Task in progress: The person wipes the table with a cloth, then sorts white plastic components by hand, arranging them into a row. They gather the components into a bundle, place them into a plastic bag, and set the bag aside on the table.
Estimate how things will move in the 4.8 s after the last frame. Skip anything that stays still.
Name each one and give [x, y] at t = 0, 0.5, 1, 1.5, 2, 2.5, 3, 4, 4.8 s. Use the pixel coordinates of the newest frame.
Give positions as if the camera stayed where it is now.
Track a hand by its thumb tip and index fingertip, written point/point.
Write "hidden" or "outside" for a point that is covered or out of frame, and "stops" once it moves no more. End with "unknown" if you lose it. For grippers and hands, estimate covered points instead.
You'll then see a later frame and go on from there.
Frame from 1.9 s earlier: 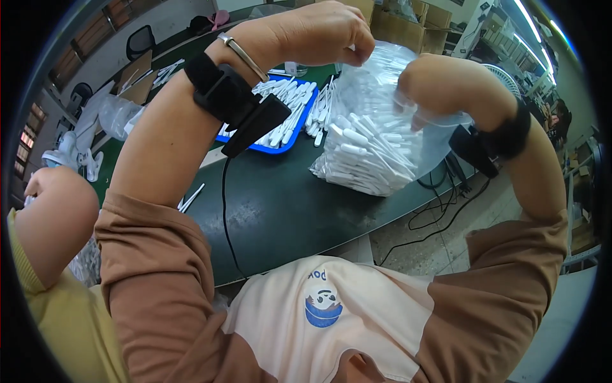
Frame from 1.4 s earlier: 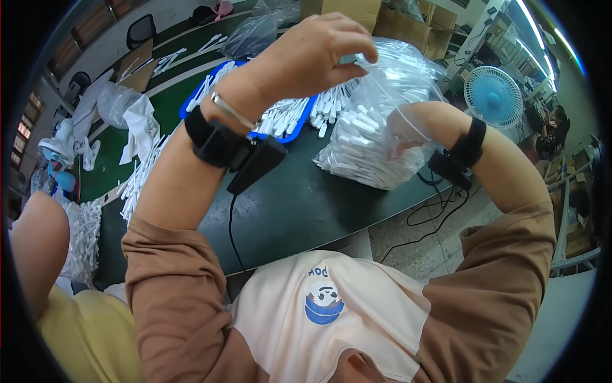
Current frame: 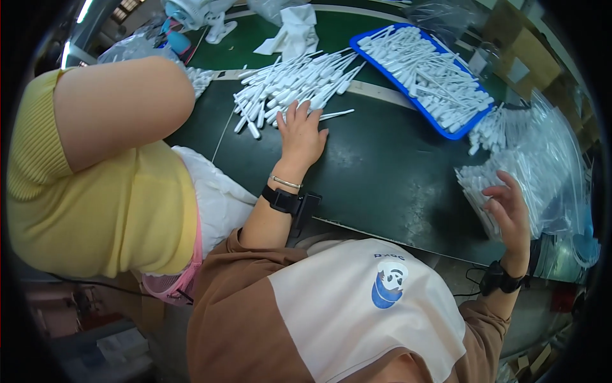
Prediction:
small bunch of white plastic droppers: hidden hidden hidden [347, 126] [334, 137] [359, 156] [385, 178] stops
left hand: [319, 130]/[311, 109] [237, 125]/[224, 121] [291, 129]/[287, 117] [334, 123]/[330, 109] [326, 62]/[310, 54] [354, 93]/[348, 77] [380, 142]/[384, 120] [372, 170]/[374, 160] [355, 168]/[358, 152]
right hand: [486, 204]/[490, 176] [471, 201]/[463, 173] [445, 198]/[438, 176] [400, 170]/[399, 157] [332, 153]/[328, 125] [343, 163]/[339, 149] [391, 198]/[383, 176] [393, 195]/[391, 167] [395, 196]/[390, 169]

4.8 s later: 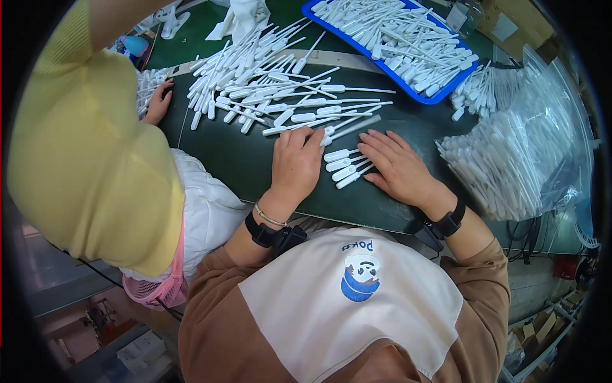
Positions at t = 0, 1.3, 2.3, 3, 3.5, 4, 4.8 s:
large bundle of white plastic droppers: hidden [354, 151] [348, 145] [348, 143] [360, 135] [351, 137] [352, 135]
small bunch of white plastic droppers: [349, 168] [360, 185] stops
left hand: [320, 150]/[321, 132] [335, 135]/[337, 118] [290, 127]/[288, 111] [309, 150]/[315, 129] [330, 139]/[329, 120] [234, 111]/[241, 94] [321, 119]/[326, 107]
right hand: [370, 178]/[361, 148] [361, 200]/[360, 147] [362, 202]/[361, 143] [370, 208]/[370, 151] unknown

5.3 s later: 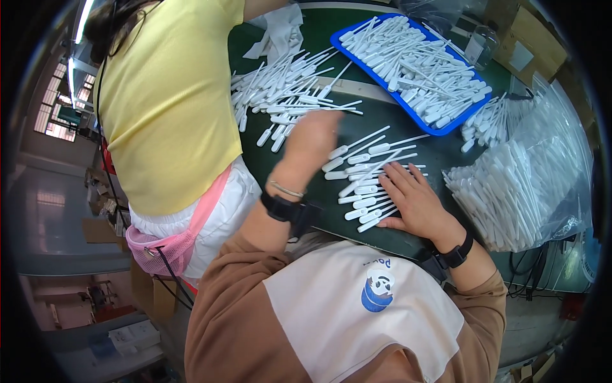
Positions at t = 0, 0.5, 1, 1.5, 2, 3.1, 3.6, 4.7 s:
large bundle of white plastic droppers: [363, 163] [363, 163] [363, 163] [366, 160] [362, 163] [378, 163] [373, 159] [315, 108]
small bunch of white plastic droppers: [369, 210] [369, 210] [369, 210] [369, 210] [369, 210] [380, 209] [368, 205] [376, 190]
left hand: [328, 130]/[337, 118] [296, 126]/[300, 122] [330, 133]/[329, 128] [353, 156]/[350, 142] [365, 171]/[361, 146] [389, 192]/[383, 132] [382, 178]/[384, 137] [339, 116]/[338, 98]
right hand: [380, 225]/[383, 178] [380, 225]/[382, 178] [383, 224]/[384, 179] [386, 191]/[389, 158] [352, 121]/[350, 113] [412, 201]/[413, 187] [366, 228]/[370, 210] [388, 207]/[393, 188]

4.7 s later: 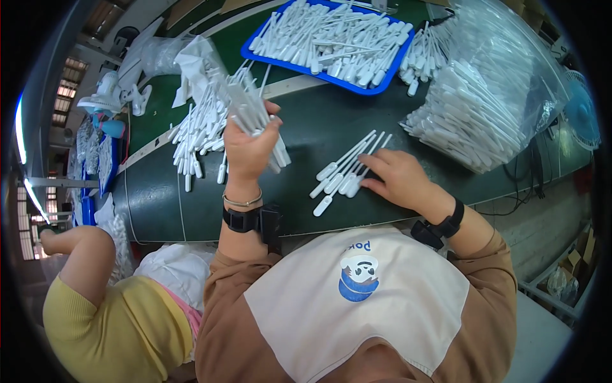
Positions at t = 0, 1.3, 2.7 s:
large bundle of white plastic droppers: [253, 124] [282, 146] [280, 138]
small bunch of white plastic droppers: [346, 172] [343, 180] [347, 150]
left hand: [278, 121]/[270, 105] [304, 141]/[293, 124] [297, 130]/[295, 122]
right hand: [366, 183]/[362, 163] [246, 140]/[237, 103] [362, 138]/[362, 133]

